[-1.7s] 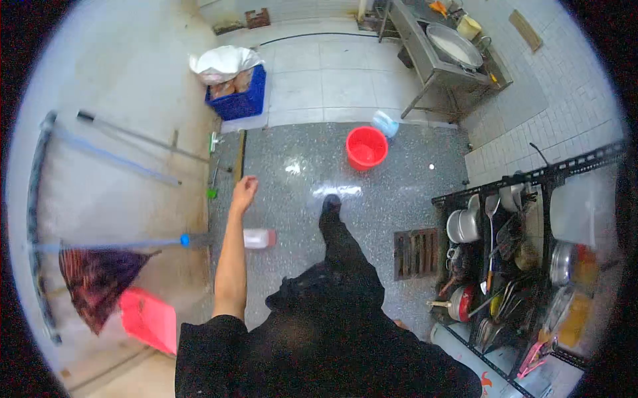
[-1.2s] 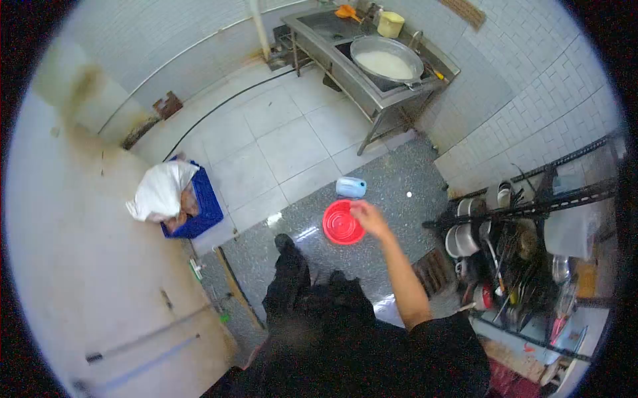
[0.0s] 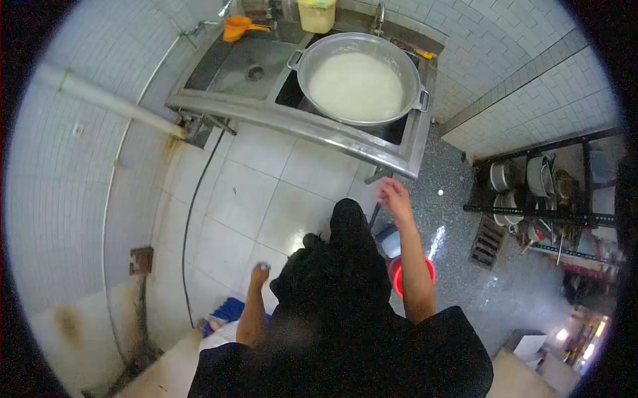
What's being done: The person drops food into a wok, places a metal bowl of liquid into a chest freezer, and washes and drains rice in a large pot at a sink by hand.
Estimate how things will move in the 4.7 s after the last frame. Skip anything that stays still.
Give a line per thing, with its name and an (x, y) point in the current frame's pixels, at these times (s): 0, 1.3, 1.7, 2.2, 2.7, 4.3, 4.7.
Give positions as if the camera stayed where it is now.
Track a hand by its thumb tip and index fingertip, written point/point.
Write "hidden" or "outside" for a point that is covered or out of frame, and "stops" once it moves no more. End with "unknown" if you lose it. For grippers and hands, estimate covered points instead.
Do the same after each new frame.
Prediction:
left hand: (269, 264)/(266, 264) (293, 50)/(295, 47) (282, 54)/(284, 51) (312, 70)/(313, 68) (344, 110)/(344, 103) (333, 99)/(334, 96) (352, 82)/(349, 79)
right hand: (386, 184)/(383, 180) (389, 110)/(384, 111) (344, 48)/(338, 52) (358, 116)/(363, 120) (362, 90)/(364, 83) (372, 109)/(379, 109) (371, 83)/(374, 86)

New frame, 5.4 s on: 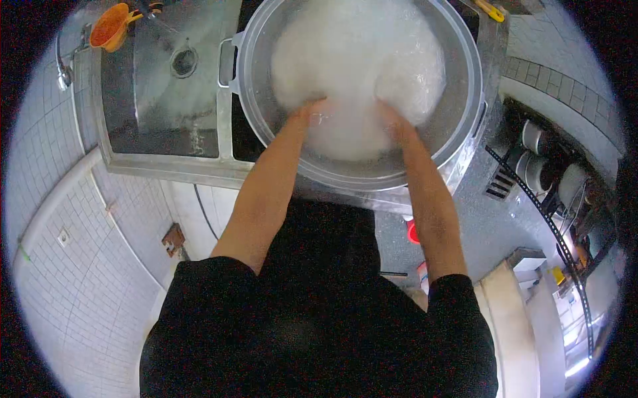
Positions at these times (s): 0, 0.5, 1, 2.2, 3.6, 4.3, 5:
left hand: (342, 113)/(339, 102) (314, 104)/(309, 83) (339, 55)/(332, 38) (310, 93)/(301, 74) (331, 91)/(337, 100) (357, 21)/(349, 18) (336, 49)/(311, 40)
right hand: (378, 111)/(375, 102) (374, 118)/(380, 112) (368, 42)/(367, 37) (393, 120)/(399, 111) (358, 116)/(372, 98) (405, 33)/(406, 36) (399, 74)/(405, 69)

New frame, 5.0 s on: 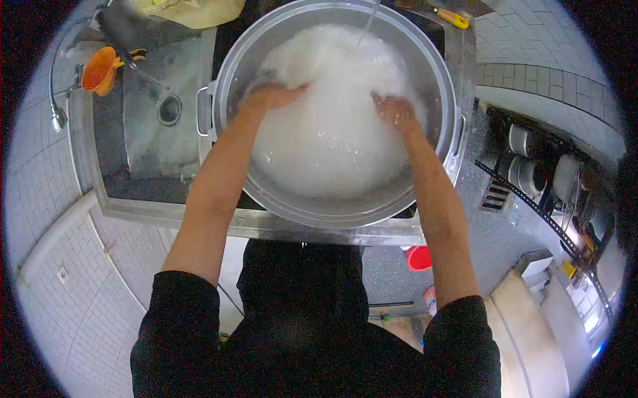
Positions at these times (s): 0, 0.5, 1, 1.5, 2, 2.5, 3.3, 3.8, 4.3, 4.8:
right hand: (373, 104)/(379, 98) (365, 141)/(363, 137) (387, 88)/(378, 85) (357, 67)/(366, 60) (378, 133)/(377, 118) (341, 141)/(341, 120) (351, 59)/(362, 57) (374, 128)/(381, 119) (339, 146)/(344, 133) (361, 63)/(364, 61)

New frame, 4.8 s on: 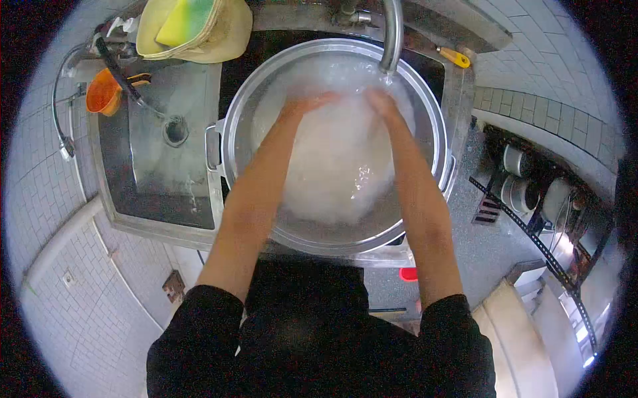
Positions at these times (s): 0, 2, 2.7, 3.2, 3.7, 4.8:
curved metal faucet spout: (394, 28) (394, 28) outside outside outside outside
left hand: (331, 90)/(320, 86) (314, 242)/(311, 204) (420, 34)/outside (448, 31)/outside (337, 209)/(348, 175) (298, 252)/(297, 248)
right hand: (361, 98)/(364, 93) (345, 191)/(350, 174) (373, 37)/(374, 36) (402, 21)/(404, 29) (365, 250)/(365, 240) (371, 255)/(370, 252)

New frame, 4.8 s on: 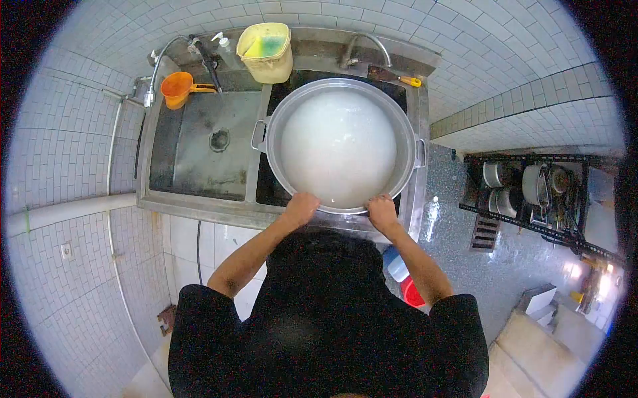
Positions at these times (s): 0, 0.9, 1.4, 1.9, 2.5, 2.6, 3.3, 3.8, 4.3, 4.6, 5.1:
left hand: (314, 206)/(312, 206) (311, 193)/(311, 191) (310, 190)/(313, 183) (310, 185)/(315, 180) (310, 178)/(316, 173) (309, 176)/(314, 172) (310, 173)/(314, 169) (309, 168)/(314, 166) stops
right hand: (371, 208)/(370, 208) (377, 196)/(375, 191) (383, 191)/(379, 185) (382, 189)/(379, 183) (385, 182)/(381, 176) (385, 181)/(382, 175) (385, 180)/(382, 175) (386, 177)/(383, 172) stops

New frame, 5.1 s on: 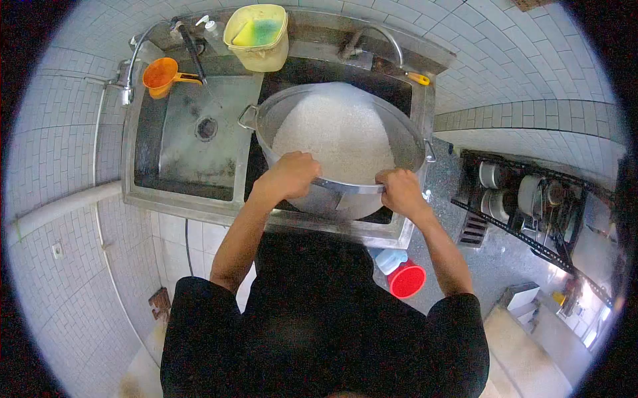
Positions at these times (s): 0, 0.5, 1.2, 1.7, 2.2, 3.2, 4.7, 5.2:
large aluminum pot of rice: (340, 144) (340, 145) (339, 146) (338, 144) (336, 139) (337, 131) hidden (339, 136)
left hand: (303, 180)/(309, 178) (303, 183)/(307, 182) (305, 179)/(309, 178) (303, 193)/(308, 190) (307, 203)/(305, 203) (347, 212)/(322, 198) unknown
right hand: (386, 191)/(382, 185) (386, 193)/(382, 188) (389, 191)/(382, 183) (383, 201)/(378, 194) (360, 208)/(358, 204) (352, 57)/(356, 55) unknown

